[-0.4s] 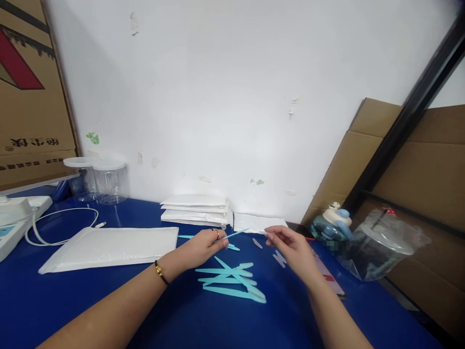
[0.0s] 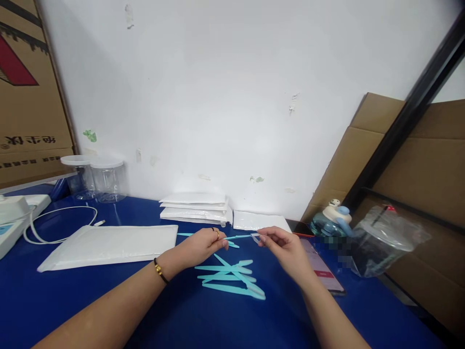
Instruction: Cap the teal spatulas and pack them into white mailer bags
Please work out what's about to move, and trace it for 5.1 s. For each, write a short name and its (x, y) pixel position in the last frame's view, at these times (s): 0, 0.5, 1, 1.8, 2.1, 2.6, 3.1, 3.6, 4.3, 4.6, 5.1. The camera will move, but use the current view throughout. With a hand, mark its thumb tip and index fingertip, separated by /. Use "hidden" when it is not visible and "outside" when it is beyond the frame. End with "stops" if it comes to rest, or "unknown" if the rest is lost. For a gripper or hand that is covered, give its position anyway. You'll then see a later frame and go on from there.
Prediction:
teal spatula: (232, 238) (228, 249) hidden hidden hidden hidden hidden hidden hidden hidden hidden
teal spatula: hidden hidden (215, 241) (229, 240) (229, 241) (231, 265) hidden hidden hidden hidden hidden
teal spatula: hidden hidden hidden hidden hidden hidden (219, 246) (227, 242) (229, 253) stops
teal spatula: hidden hidden hidden hidden hidden (198, 235) hidden hidden hidden (202, 235) (215, 237)
small clear cap: (256, 236) (246, 253) hidden hidden hidden hidden hidden hidden hidden hidden hidden
small clear cap: hidden hidden (280, 253) (253, 238) (249, 241) hidden hidden hidden hidden hidden hidden
small clear cap: hidden hidden (278, 257) (278, 257) (278, 257) (278, 257) (271, 256) (252, 238) hidden hidden hidden
left hand: (229, 240)/(228, 252) (230, 252)/(226, 256) (211, 241)/(212, 242) (227, 240)/(224, 248) (229, 241)/(228, 252) (230, 261)/(229, 262) (211, 244)/(211, 246) (221, 244)/(219, 245) (215, 245)/(216, 240) (195, 239)/(199, 235) (207, 238)/(207, 238)
right hand: (261, 237)/(258, 233) (247, 258)/(246, 258) (283, 246)/(282, 249) (260, 241)/(257, 238) (257, 243)/(253, 242) (272, 240)/(269, 237) (272, 257)/(272, 255) (256, 239)/(261, 240) (261, 243)/(261, 243) (258, 242)/(256, 246) (254, 239)/(254, 240)

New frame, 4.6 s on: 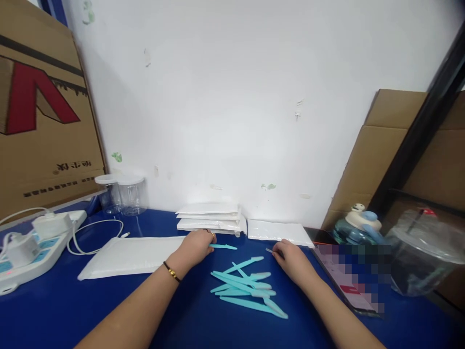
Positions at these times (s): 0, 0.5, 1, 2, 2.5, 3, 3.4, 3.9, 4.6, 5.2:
white padded mailer bag: (132, 256) (132, 256) (132, 256) (132, 256) (132, 256) (132, 256) (132, 256) (132, 256) (167, 250) (221, 297)
bunch of teal spatulas: (247, 288) (247, 288) (247, 288) (258, 289) (284, 266) outside hidden outside outside hidden
teal spatula: (217, 245) (229, 246) (238, 253) hidden hidden hidden hidden hidden hidden hidden
small clear cap: (270, 250) (264, 246) (257, 254) hidden hidden hidden hidden hidden hidden hidden
left hand: (210, 248)/(213, 245) (222, 248)/(222, 248) (231, 253)/(230, 254) (251, 294)/(253, 279) (287, 276)/(282, 276) unknown
right hand: (274, 252)/(272, 256) (269, 249)/(270, 249) (259, 257)/(259, 256) (266, 286)/(255, 278) (288, 236)/(268, 208) (253, 292)/(238, 256) unknown

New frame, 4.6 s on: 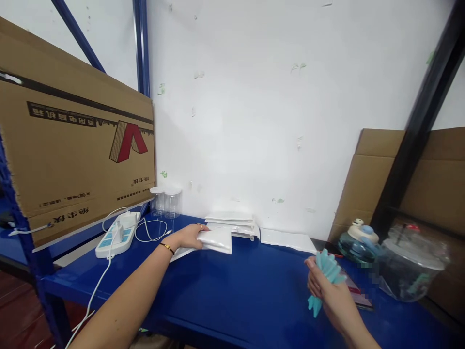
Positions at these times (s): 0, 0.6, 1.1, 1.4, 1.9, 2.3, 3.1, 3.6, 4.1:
white padded mailer bag: (205, 240) (246, 265) (253, 263) (256, 269) (257, 269) (257, 256) (253, 254) (286, 225) (288, 230)
bunch of teal spatulas: (324, 281) (332, 298) (309, 312) (301, 311) (277, 262) (258, 253) hidden hidden hidden
left hand: (201, 246)/(211, 231) (231, 230)/(246, 235) (246, 245)/(258, 249) (244, 244)/(258, 248) (251, 247)/(262, 249) (247, 243)/(256, 238) (246, 246)/(256, 238) (230, 235)/(235, 239) (222, 240)/(223, 238)
right hand: (308, 261)/(308, 265) (315, 284)/(304, 286) (282, 336)/(278, 317) (300, 347)/(282, 322) (257, 269)/(259, 268) (264, 262)/(256, 241) (270, 263)/(266, 253) (315, 228)/(312, 225) (307, 232)/(308, 232)

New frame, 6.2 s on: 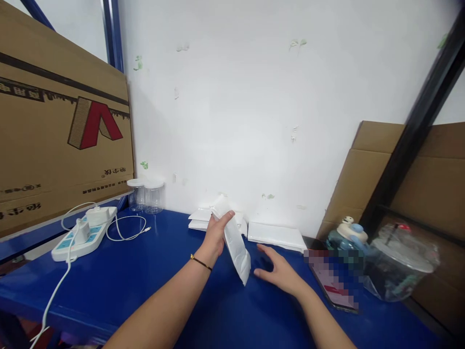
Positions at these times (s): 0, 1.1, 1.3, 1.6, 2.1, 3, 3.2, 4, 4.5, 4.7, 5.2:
white padded mailer bag: (234, 240) (196, 205) (191, 218) (195, 210) (172, 244) stops
bunch of teal spatulas: hidden (253, 254) (255, 252) (255, 251) (253, 262) (257, 263) stops
teal spatula: hidden hidden hidden hidden hidden (253, 253) (254, 251) (239, 238) (243, 237) stops
teal spatula: hidden hidden hidden hidden hidden hidden hidden hidden (245, 261) (245, 255) (240, 245)
small clear cap: hidden hidden hidden hidden hidden hidden (267, 260) (273, 251) hidden hidden hidden
left hand: (232, 211)/(230, 208) (213, 201)/(208, 187) (190, 197)/(188, 192) (199, 226)/(196, 207) (235, 239)/(233, 233) (243, 257)/(244, 261) (243, 254)/(242, 259) (228, 241)/(230, 238) (243, 263)/(241, 263) (240, 253)/(238, 255) (241, 251)/(240, 249)
right hand: (261, 272)/(257, 246) (259, 263)/(261, 267) (260, 262)/(262, 266) (260, 262)/(262, 265) (248, 282)/(250, 266) (262, 256)/(259, 259) (264, 253)/(262, 259) (270, 253)/(270, 254) (257, 265)/(258, 264) (260, 258)/(262, 259) (267, 262)/(268, 259)

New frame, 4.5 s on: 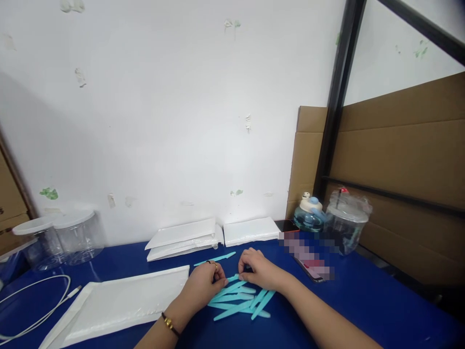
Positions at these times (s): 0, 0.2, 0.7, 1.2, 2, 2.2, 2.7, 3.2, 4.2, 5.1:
teal spatula: (228, 279) (227, 272) (219, 262) (217, 261) hidden hidden hidden hidden hidden hidden
teal spatula: hidden hidden hidden (232, 278) (219, 260) (216, 261) hidden hidden hidden hidden
teal spatula: hidden hidden hidden hidden (226, 289) (229, 285) (216, 266) hidden hidden hidden
teal spatula: hidden hidden hidden hidden hidden hidden (225, 299) (229, 279) hidden hidden
teal spatula: hidden hidden hidden hidden hidden hidden hidden hidden (236, 281) (227, 266)
left hand: (226, 283)/(224, 284) (220, 273)/(219, 275) (221, 270)/(219, 267) (229, 286)/(226, 285) (217, 273)/(216, 269) (226, 288)/(224, 287) (219, 275)/(218, 270) (221, 277)/(220, 278) (230, 281)/(233, 282) (218, 269)/(217, 273)
right hand: (242, 278)/(242, 276) (243, 269)/(246, 269) (251, 270)/(252, 266) (251, 277)/(247, 268) (249, 277)/(250, 272) (244, 291)/(247, 285) (254, 261)/(254, 263) (245, 277)/(247, 280) (254, 276)/(253, 276) (246, 264)/(245, 265)

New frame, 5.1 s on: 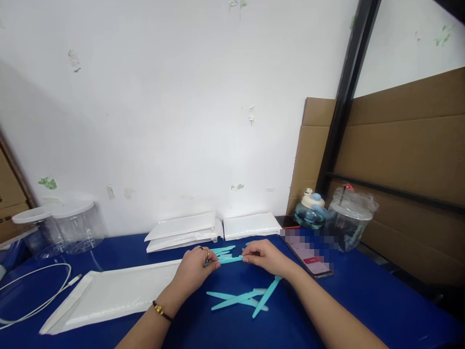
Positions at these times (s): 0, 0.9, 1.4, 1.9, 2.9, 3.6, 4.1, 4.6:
teal spatula: (238, 299) (234, 282) (229, 265) hidden hidden hidden hidden hidden
teal spatula: (237, 300) (237, 300) (237, 300) (233, 275) hidden hidden hidden hidden
teal spatula: (266, 297) (266, 297) (266, 297) (266, 297) (232, 272) (224, 263) (223, 264) (219, 263)
left hand: (216, 262)/(216, 266) (227, 282)/(224, 285) (227, 288)/(227, 275) (228, 276)/(226, 278) (228, 274)/(225, 284) (224, 263)/(223, 277) (221, 265)/(221, 273) (220, 260)/(219, 270)
right hand: (244, 258)/(243, 259) (253, 285)/(254, 279) (255, 253)/(256, 256) (249, 276)/(249, 278) (253, 273)/(253, 270) (260, 262)/(256, 264) (250, 251)/(249, 255) (250, 253)/(248, 251)

